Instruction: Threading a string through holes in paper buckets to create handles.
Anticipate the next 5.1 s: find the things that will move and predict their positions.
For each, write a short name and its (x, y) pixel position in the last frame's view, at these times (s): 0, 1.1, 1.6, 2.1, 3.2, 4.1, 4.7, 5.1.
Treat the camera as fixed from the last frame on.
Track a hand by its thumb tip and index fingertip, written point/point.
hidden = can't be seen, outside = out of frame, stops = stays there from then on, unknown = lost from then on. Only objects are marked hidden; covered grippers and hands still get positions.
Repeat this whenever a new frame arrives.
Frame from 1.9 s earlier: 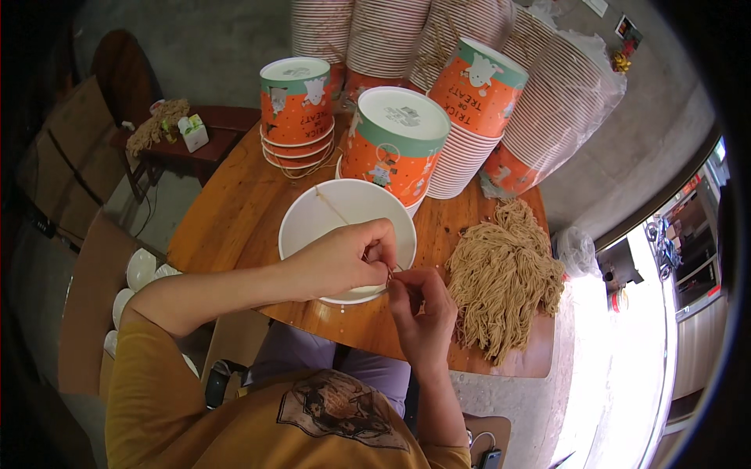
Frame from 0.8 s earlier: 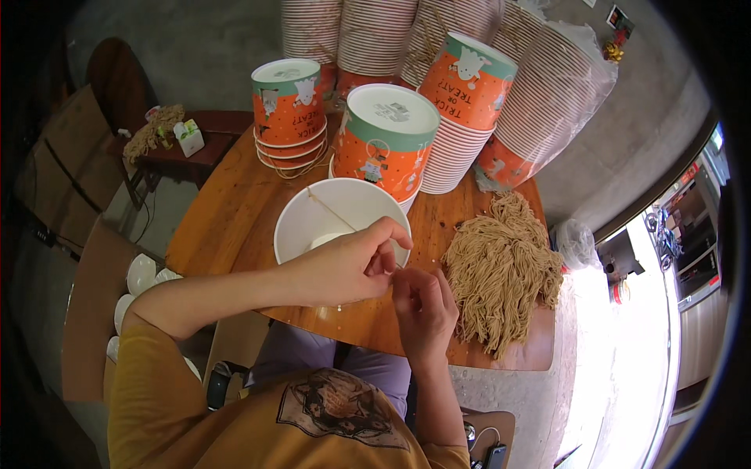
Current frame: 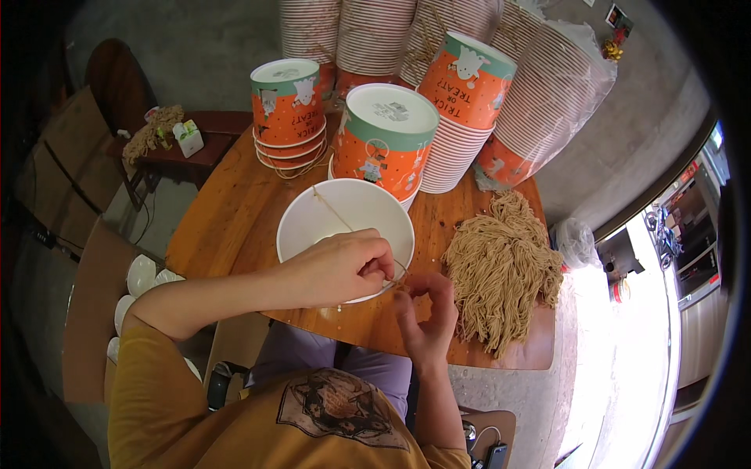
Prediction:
orange Halloween paper bucket: (345, 234) (349, 243) (365, 242) (354, 248) (288, 105) stops
orange Halloween paper bucket: (384, 143) (384, 143) (384, 143) (384, 143) (384, 143) (373, 139) (381, 117) (503, 93)
tan twine string: (347, 226) (380, 245) (382, 236) (373, 242) hidden hidden hidden hidden
left hand: (380, 279)/(379, 275) (347, 309)/(354, 295) (357, 281)/(350, 275) (329, 308)/(328, 306) (215, 205)/(219, 191) (367, 211)/(329, 171) (367, 205)/(333, 165) (406, 216)/(393, 161)
right hand: (399, 290)/(410, 283) (425, 283)/(429, 270) (384, 261)/(387, 254) (382, 258)/(390, 251) (307, 152)/(306, 156) (393, 125)/(396, 120) (414, 93)/(417, 88) (579, 139)/(574, 131)

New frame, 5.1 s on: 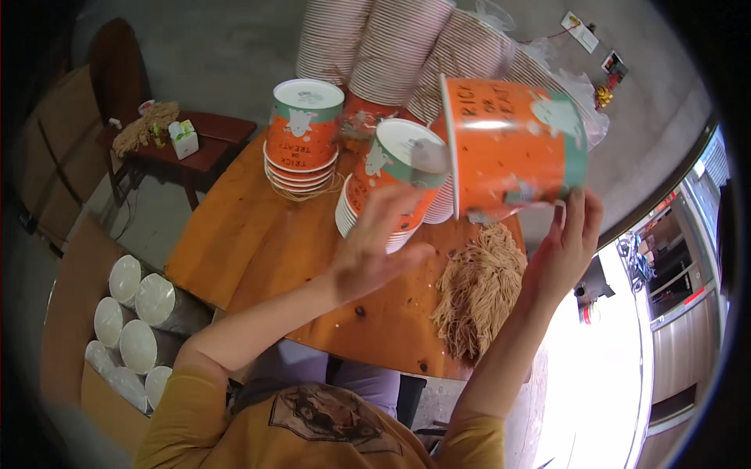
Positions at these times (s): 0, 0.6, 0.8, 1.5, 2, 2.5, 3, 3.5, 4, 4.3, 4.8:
orange Halloween paper bucket: (513, 147) (428, 308) (414, 299) (387, 286) (393, 275) (393, 276) (393, 276) (393, 276) (393, 276) (393, 276) (402, 279)
tan twine string: hidden hidden hidden hidden hidden (437, 335) (415, 357) (397, 359) (413, 349) (412, 355) (416, 333)
left hand: (420, 247)/(415, 198) (401, 318)/(412, 301) (396, 326)/(407, 303) (395, 351)/(401, 334) (409, 335)/(411, 318) (412, 365)/(412, 351) (400, 368)/(399, 376) (388, 364)/(382, 366) (409, 366)/(412, 349) (401, 363)/(408, 352) (403, 335)/(416, 321)
right hand: (571, 192)/(568, 185) (483, 326)/(478, 330) (463, 323)/(462, 321) (411, 335)/(423, 327) (470, 316)/(473, 317) (414, 358)/(411, 358) (438, 337)/(436, 339) (394, 370)/(400, 351) (418, 352)/(415, 352) (415, 351)/(409, 356) (412, 335)/(421, 337)

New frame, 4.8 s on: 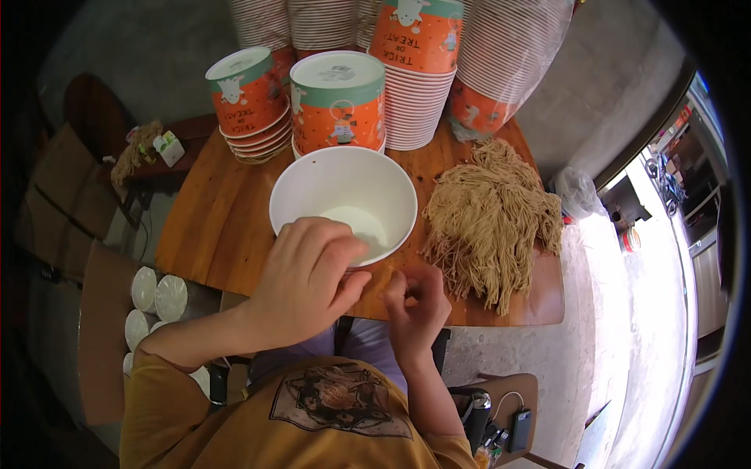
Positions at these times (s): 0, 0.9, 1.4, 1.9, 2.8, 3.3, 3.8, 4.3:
tan twine string: (393, 274) (376, 266) (383, 258) (383, 238) (393, 235) (410, 254) (411, 258) (398, 243)
left hand: (359, 275)/(362, 253) (362, 271)/(370, 248) (378, 248)/(375, 245) (378, 222)/(371, 216) (400, 245)/(404, 245) (408, 253)/(407, 260) (402, 262)/(405, 260) (403, 244)/(407, 242)
right hand: (389, 277)/(401, 278) (378, 261)/(395, 261) (379, 263)/(393, 261) (395, 247)/(398, 238) (405, 224)/(396, 222) (422, 252)/(428, 244) (426, 252)/(427, 255) (389, 264)/(399, 263)

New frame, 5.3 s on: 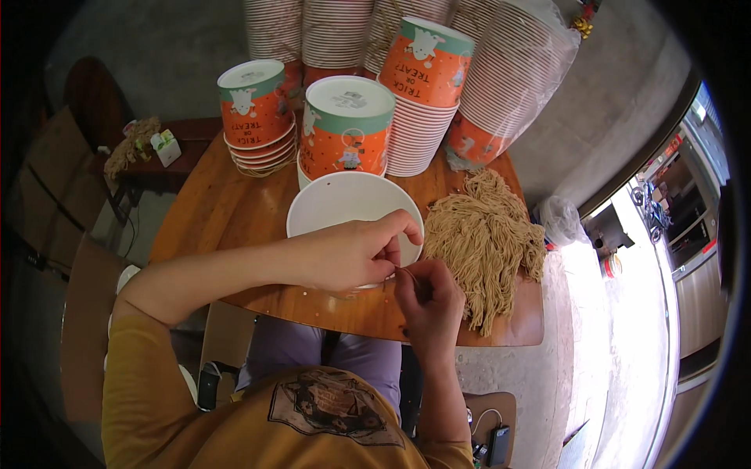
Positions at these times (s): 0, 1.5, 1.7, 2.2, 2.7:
left hand: (387, 272)/(410, 245) (386, 271)/(388, 263) (390, 269)/(392, 259) (389, 271)/(392, 262) (395, 271)/(405, 249)

